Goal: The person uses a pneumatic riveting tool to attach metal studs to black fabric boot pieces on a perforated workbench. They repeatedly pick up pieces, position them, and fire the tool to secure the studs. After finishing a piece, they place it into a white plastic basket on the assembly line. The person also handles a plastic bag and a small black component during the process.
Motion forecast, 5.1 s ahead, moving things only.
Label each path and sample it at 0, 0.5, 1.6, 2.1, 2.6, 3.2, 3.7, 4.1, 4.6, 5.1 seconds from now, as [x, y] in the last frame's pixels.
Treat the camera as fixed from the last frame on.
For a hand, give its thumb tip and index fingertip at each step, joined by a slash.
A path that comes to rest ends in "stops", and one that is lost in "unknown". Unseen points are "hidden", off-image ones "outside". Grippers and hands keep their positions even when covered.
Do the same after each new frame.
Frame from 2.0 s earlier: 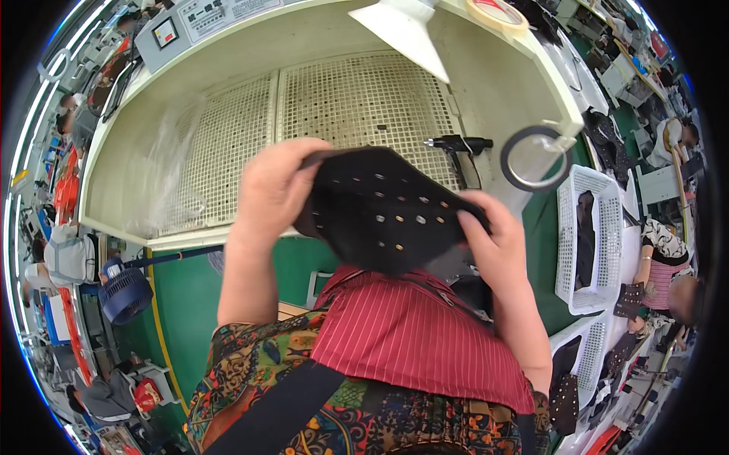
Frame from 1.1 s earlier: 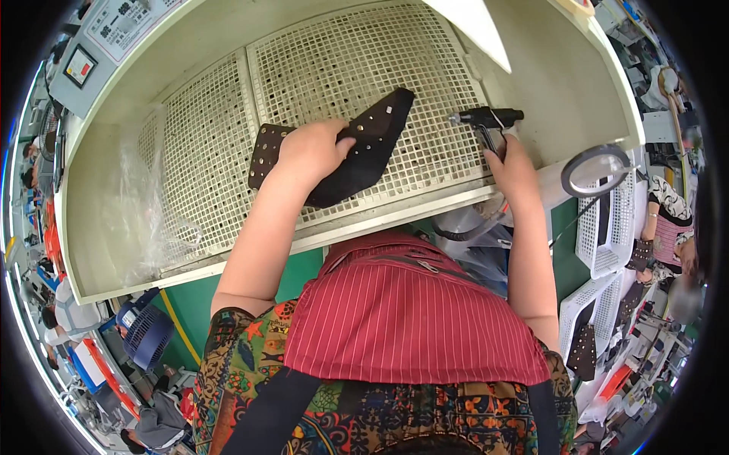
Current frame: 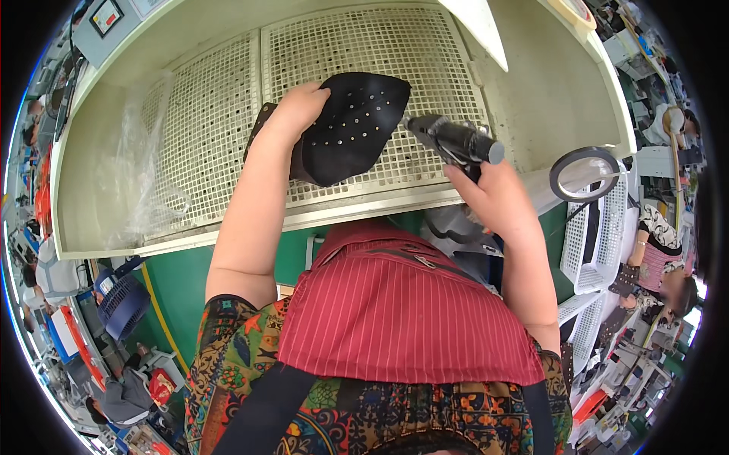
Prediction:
studded brown boot upper with black lining: [345, 127] [349, 129] [340, 125] [339, 121] [265, 80] [308, 115] [301, 115] [311, 112] [320, 101] [322, 96]
black pneumatic gun tool: [456, 141] [464, 150] [440, 149] [453, 152] [464, 158] [407, 154] [350, 135] [374, 130] [397, 128] [422, 124]
left hand: [325, 91]/[326, 98] [341, 99]/[337, 99] [324, 96]/[330, 99] [307, 92]/[309, 93] [220, 40]/[217, 41] [263, 119]/[278, 110] [268, 121]/[272, 112] [277, 117]/[283, 108] [284, 99]/[297, 95] [295, 88]/[300, 88]
right hand: [452, 171]/[460, 151] [462, 178]/[472, 155] [441, 179]/[441, 155] [451, 187]/[450, 164] [456, 193]/[454, 175] [404, 190]/[402, 162] [357, 169]/[359, 149] [381, 160]/[386, 144] [394, 160]/[398, 142] [419, 153]/[427, 135]

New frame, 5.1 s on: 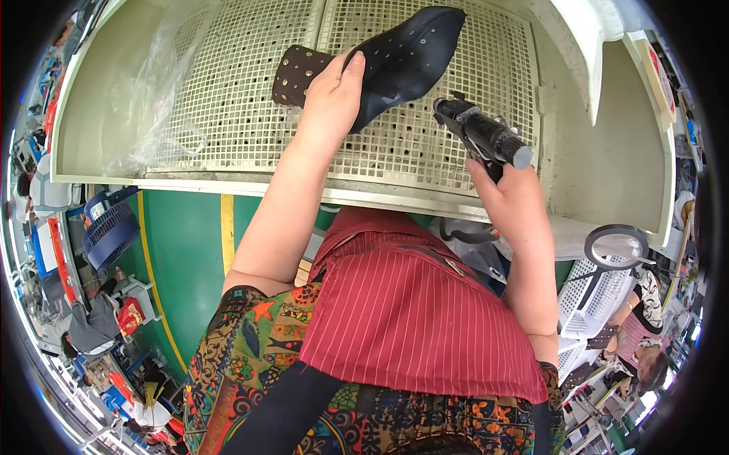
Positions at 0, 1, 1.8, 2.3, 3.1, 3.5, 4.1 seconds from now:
studded brown boot upper with black lining: [387, 71] [462, 217] [469, 215] [362, 148] [382, 108] [390, 92] [394, 89]
black pneumatic gun tool: [483, 136] [521, 150] [521, 150] [521, 150] [521, 150] [518, 146] [529, 127]
left hand: [363, 54]/[364, 55] [441, 126]/[445, 112] [403, 226]/[426, 222] [270, 96]/[282, 84] [390, 36]/[392, 32] [409, 27]/[407, 24] [415, 25]/[417, 20]
right hand: [473, 166]/[484, 149] [513, 195]/[546, 159] [541, 193]/[540, 178] [446, 123]/[435, 118] [427, 67]/[436, 63] [518, 166]/[531, 164] [509, 161]/[508, 133]

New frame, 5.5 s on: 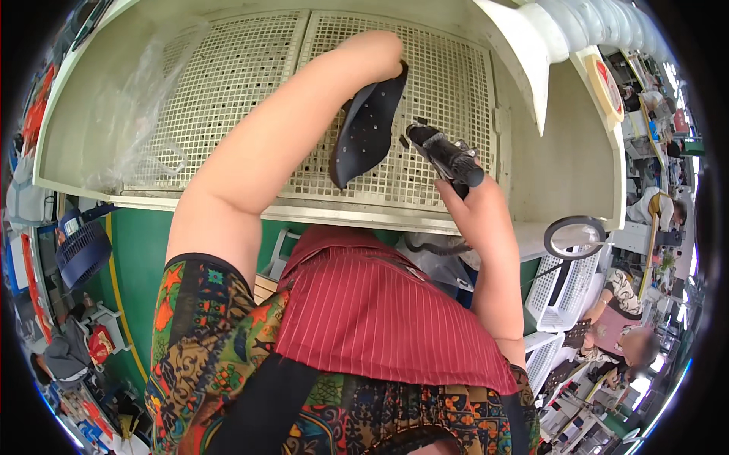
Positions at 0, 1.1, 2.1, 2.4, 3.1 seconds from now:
studded brown boot upper with black lining: [368, 127] [351, 143] [427, 240] [536, 354] [513, 400]
black pneumatic gun tool: [447, 157] [432, 197] [500, 215] stops
left hand: [388, 66]/[386, 63] [353, 94]/[353, 81] [377, 158]/[405, 145] [553, 326]/[563, 327] [531, 398]/[537, 406]
right hand: [442, 184]/[458, 157] [431, 225]/[438, 199] [466, 280]/[467, 264] [517, 344]/[523, 329] [522, 401]/[529, 401]

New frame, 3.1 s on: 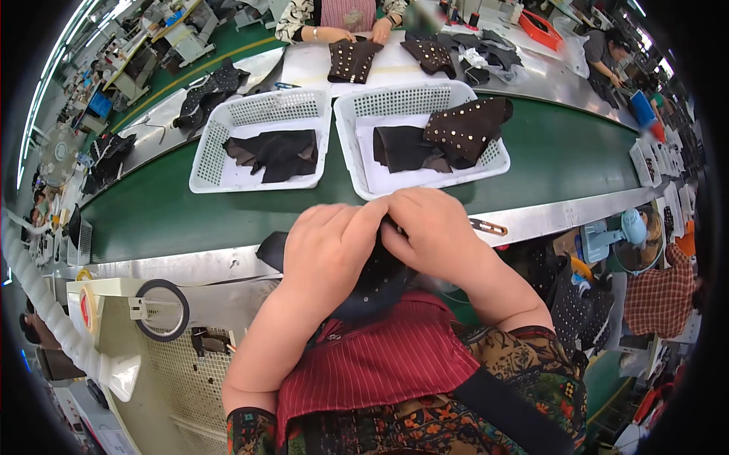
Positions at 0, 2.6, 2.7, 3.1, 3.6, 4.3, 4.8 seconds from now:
studded brown boot upper with black lining: [367, 279] [355, 112] stops
studded brown boot upper with black lining: [467, 130] [463, 128] [460, 127] [454, 127] [463, 134] [470, 116] [416, 249]
right hand: [389, 227]/[387, 210] [466, 119]/[463, 122] [466, 122]/[463, 125] [462, 126]/[462, 129] [479, 126]/[496, 126] [493, 105]/[501, 108] [345, 284]/[328, 266]

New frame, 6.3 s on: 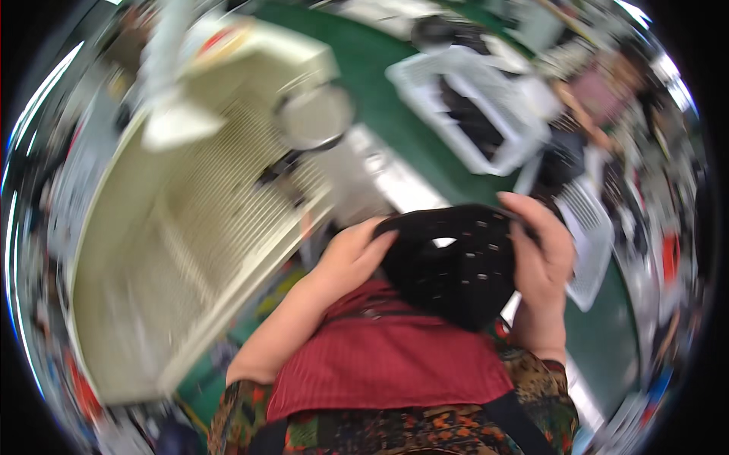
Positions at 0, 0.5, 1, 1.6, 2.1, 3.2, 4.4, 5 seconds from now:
black pneumatic gun tool: [281, 173] [281, 173] [281, 173] [281, 173] [281, 173] [210, 186] [221, 203] [193, 253]
studded brown boot upper with black lining: [453, 264] [274, 255] [178, 266] [199, 236] [200, 233] [205, 230] [193, 243] [183, 255]
left hand: [392, 235]/[397, 224] [238, 261]/[239, 252] [148, 267]/[143, 257] [171, 230]/[167, 228] [175, 228]/[174, 226] [174, 222]/[177, 220] [171, 258]/[178, 252] [168, 283]/[172, 279]
right hand: [513, 235]/[505, 200] [293, 200]/[260, 187] [201, 223]/[197, 213] [214, 207]/[215, 182] [300, 189]/[309, 182] [218, 203]/[222, 187] [233, 225]/[235, 213] [210, 265]/[216, 251]

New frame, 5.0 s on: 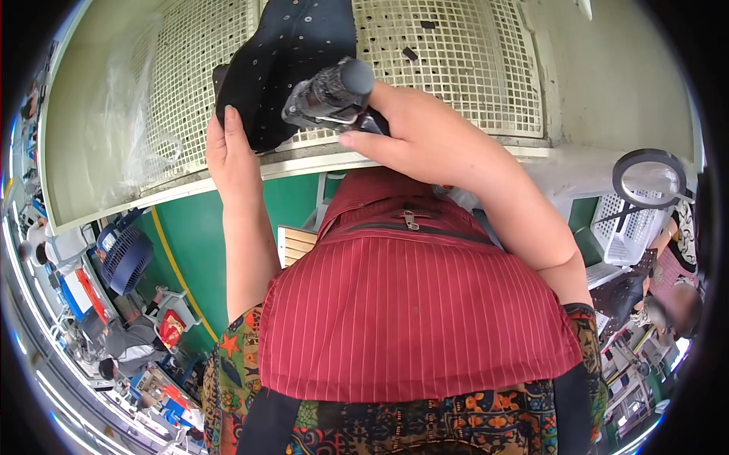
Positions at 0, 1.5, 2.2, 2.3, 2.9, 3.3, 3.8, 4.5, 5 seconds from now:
black pneumatic gun tool: [330, 98] [446, 70] [450, 58] [474, 45] [491, 49] [503, 53] [524, 61] stops
studded brown boot upper with black lining: [279, 68] [313, 55] [312, 53] [311, 50] [377, 135] [413, 105] [305, 77] [309, 103] [340, 77]
left hand: [230, 107]/[236, 94] [275, 54]/[281, 47] [275, 50]/[273, 45] [263, 49]/[262, 42] [343, 47]/[352, 28] [259, 94]/[236, 67] [222, 132]/[234, 105] [242, 61]/[261, 43] outside
right hand: [351, 138]/[361, 109] [443, 107]/[440, 73] [450, 98]/[453, 74] [471, 79]/[470, 68] [435, 50]/outside outside outside [323, 29]/[319, 14] [359, 5]/outside

